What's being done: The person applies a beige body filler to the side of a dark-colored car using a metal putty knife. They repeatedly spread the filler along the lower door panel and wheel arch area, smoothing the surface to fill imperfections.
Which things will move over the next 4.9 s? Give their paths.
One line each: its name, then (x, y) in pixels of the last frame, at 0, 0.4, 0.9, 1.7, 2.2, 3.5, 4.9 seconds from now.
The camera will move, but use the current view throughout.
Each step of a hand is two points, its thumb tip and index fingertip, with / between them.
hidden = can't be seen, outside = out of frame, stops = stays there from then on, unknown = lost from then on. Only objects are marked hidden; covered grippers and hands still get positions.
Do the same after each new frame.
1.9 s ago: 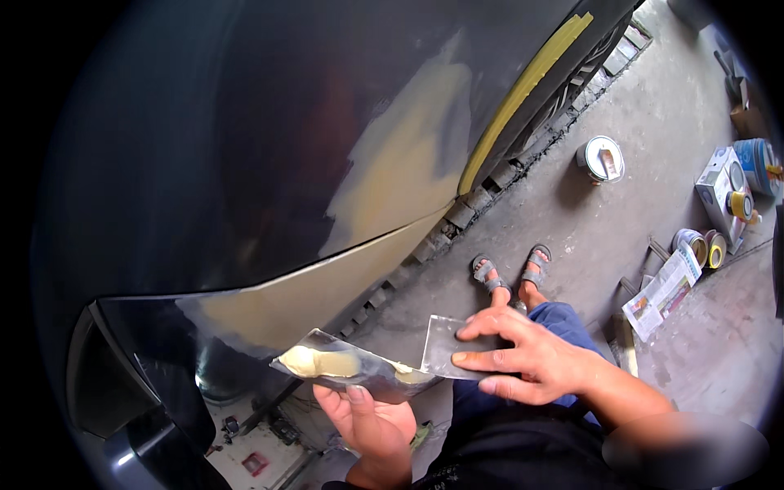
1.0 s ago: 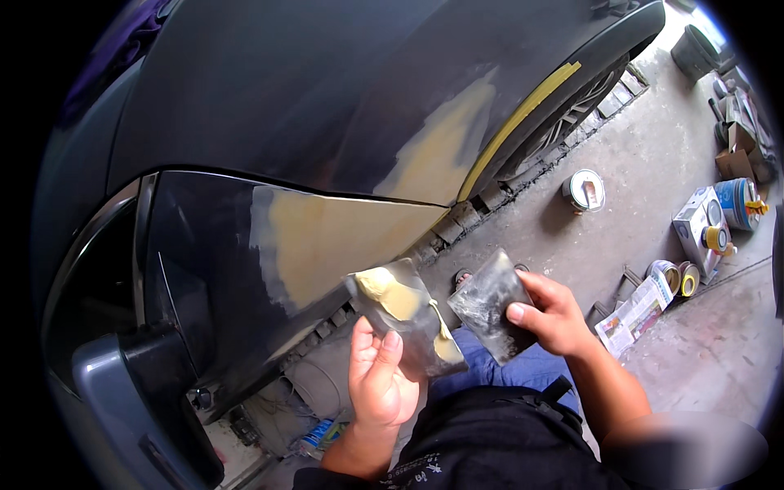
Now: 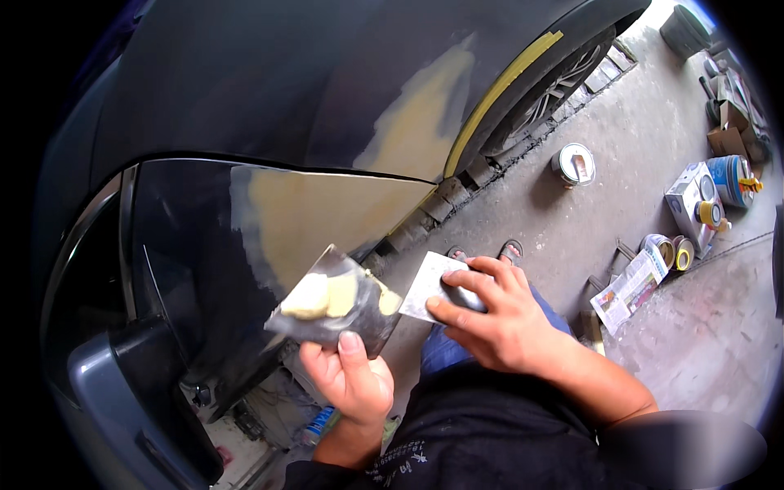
large metal putty plate with beige filler: (334, 304) (359, 315) (363, 305) (371, 305) (369, 304) (368, 307) (347, 305)
small metal putty spreader: (441, 290) (429, 236) (377, 195) (366, 189) (364, 190) (367, 191) (392, 203)
left hand: (348, 343)/(318, 308) (354, 342)/(345, 317) (353, 326)/(350, 304) (364, 320)/(360, 300) (364, 321)/(359, 300) (365, 323)/(362, 303) (346, 325)/(333, 293)
right hand: (459, 328)/(438, 305) (435, 267)/(422, 224) (396, 225)/(383, 195) (395, 211)/(376, 192) (395, 214)/(378, 192) (397, 218)/(380, 195) (414, 234)/(393, 203)

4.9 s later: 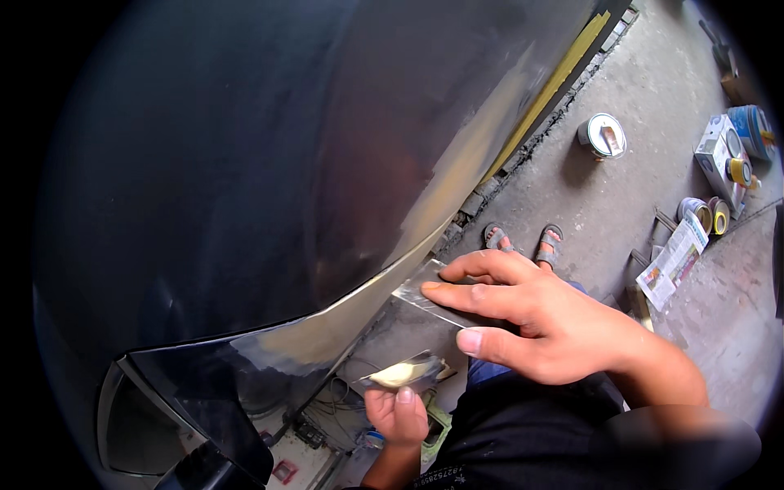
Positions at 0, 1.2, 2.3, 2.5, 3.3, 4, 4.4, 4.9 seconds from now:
large metal putty plate with beige filler: (402, 375) (355, 415) (356, 413) (355, 411) (365, 402) (373, 404) (375, 403) (384, 404)
small metal putty spreader: (441, 296) (426, 284) (418, 300) (427, 291) (465, 317) (422, 286) (441, 267) (489, 438)
left hand: (405, 396)/(385, 365) (367, 431)/(320, 393) (361, 429)/(324, 391) (364, 428)/(319, 388) (371, 425)/(332, 381) (378, 422)/(338, 384) (384, 422)/(336, 383) (398, 428)/(365, 385)
right hand: (475, 338)/(441, 292) (441, 328)/(428, 278) (430, 353)/(416, 295) (432, 335)/(423, 281) (505, 327)/(473, 309) (475, 284)/(431, 272) (491, 270)/(452, 257) (528, 435)/(476, 452)

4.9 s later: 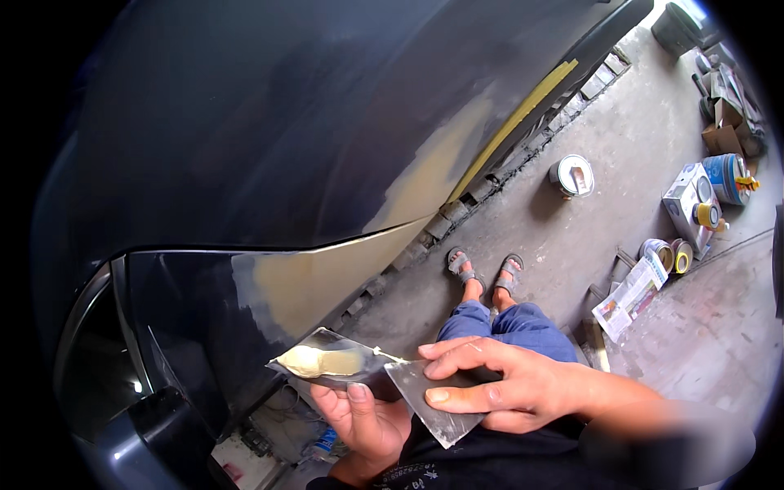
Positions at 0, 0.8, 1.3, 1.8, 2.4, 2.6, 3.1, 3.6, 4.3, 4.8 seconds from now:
large metal putty plate with beige filler: (345, 365) (369, 374) (367, 371) (367, 372) (429, 368) (452, 395) (394, 460) (448, 433) (414, 432) (360, 424)
small metal putty spreader: (441, 397) (403, 245) (404, 242) (427, 233) (509, 419) (514, 370) (472, 433) (497, 489) (483, 456) (483, 402)
left hand: (356, 389)/(330, 346) (373, 397)/(342, 356) (371, 396)/(338, 350) (373, 395)/(341, 352) (419, 384)/(423, 354) (438, 405)/(440, 375) (409, 474)/(382, 462) (414, 442)/(420, 437) (409, 449)/(400, 442) (368, 447)/(348, 439)
right hand: (478, 404)/(429, 401) (457, 257)/(413, 235) (448, 251)/(411, 233) (471, 245)/(438, 227) (517, 419)/(489, 391) (514, 370)/(498, 342) (476, 438)/(489, 411) (509, 484)/outside (489, 459)/(471, 482) (482, 427)/(479, 403)

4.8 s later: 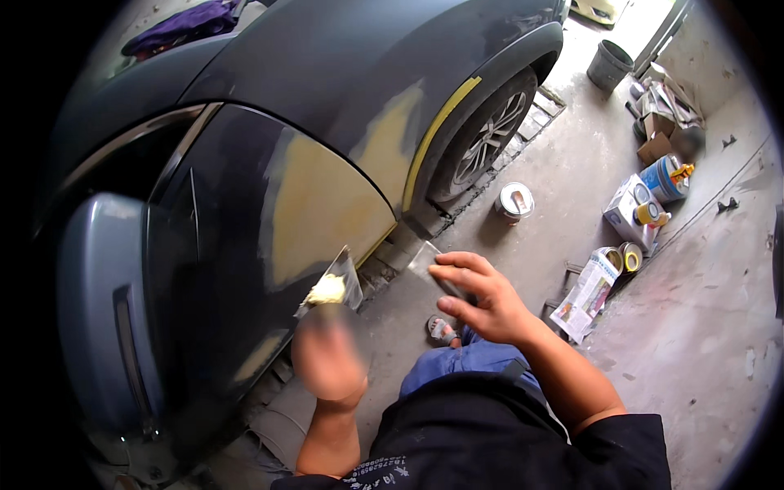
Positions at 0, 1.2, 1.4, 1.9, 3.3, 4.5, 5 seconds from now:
large metal putty plate with beige filler: (333, 290) (356, 301) (357, 301) (359, 301) (340, 248) (338, 260) (325, 246)
small metal putty spreader: (437, 272) (379, 195) (378, 194) (379, 198) (403, 231) (372, 193) (383, 238)
left hand: (337, 327)/(320, 309) (354, 312)/(349, 299) (355, 312)/(350, 300) (356, 313)/(351, 300) (345, 254)/(321, 238) (340, 270)/(321, 250) (337, 258)/(318, 240)
right hand: (442, 307)/(434, 272) (392, 212)/(379, 191) (390, 210)/(377, 191) (394, 215)/(380, 195) (426, 256)/(405, 230) (393, 214)/(379, 185) (414, 256)/(386, 222)

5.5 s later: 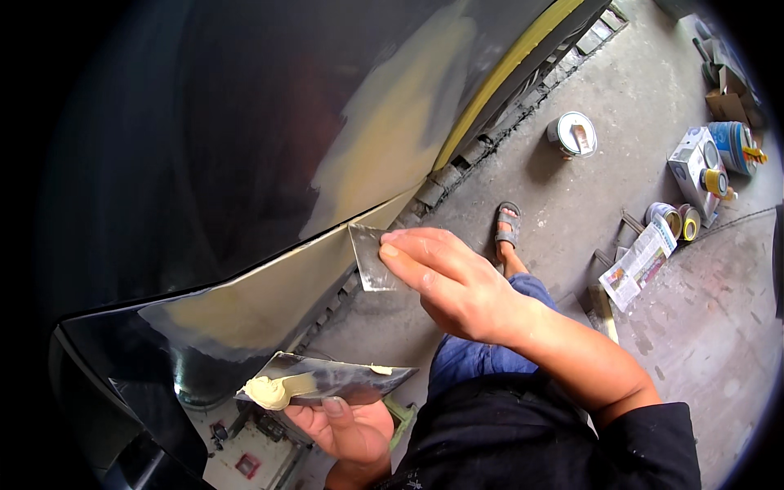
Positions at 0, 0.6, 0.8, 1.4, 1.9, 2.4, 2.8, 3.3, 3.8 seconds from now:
large metal putty plate with beige filler: (325, 381) (326, 376) (331, 364) (319, 375) (317, 376) (315, 371) (315, 377) (316, 384) (322, 389)
small metal putty spreader: (380, 257) (396, 240) (411, 271) (409, 236) (381, 231) (354, 303) (432, 329) (404, 220) (378, 217)
left hand: (332, 403)/(289, 356) (333, 400)/(291, 352) (336, 390)/(298, 343) (324, 400)/(286, 356) (323, 400)/(284, 358) (319, 396)/(286, 351) (317, 402)/(282, 350) (320, 413)/(285, 374) (327, 417)/(291, 378)
right hand: (426, 276)/(392, 252) (436, 266)/(403, 236) (458, 300)/(416, 264) (446, 277)/(427, 232) (413, 278)/(404, 233) (424, 342)/(379, 287) (478, 345)/(449, 322) (463, 231)/(423, 215) (439, 225)/(403, 209)

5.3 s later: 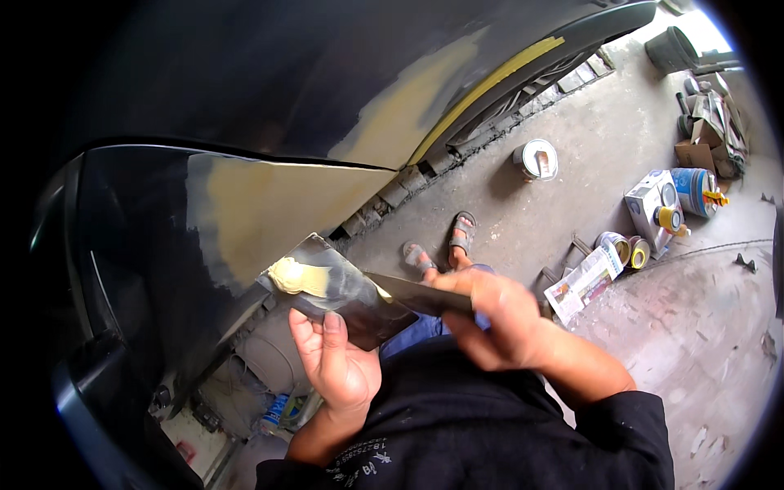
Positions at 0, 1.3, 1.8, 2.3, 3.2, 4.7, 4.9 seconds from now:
large metal putty plate with beige filler: (337, 293) (479, 361) (494, 311) (488, 339) (442, 300) (376, 307) (367, 319)
small metal putty spreader: (420, 295) (545, 298) (543, 330) (543, 303) (522, 308) (466, 282) (461, 200)
left hand: (333, 317)/(311, 280) (512, 387)/(455, 365) (479, 368)/(478, 352) (478, 347)/(470, 319) (453, 321)/(435, 309) (377, 328)/(364, 314) (366, 335)/(353, 323)
right hand: (448, 315)/(431, 287) (553, 297)/(548, 267) (546, 321)/(534, 278) (584, 298)/(552, 320) (556, 298)/(533, 301) (497, 282)/(482, 278) (486, 211)/(468, 197)

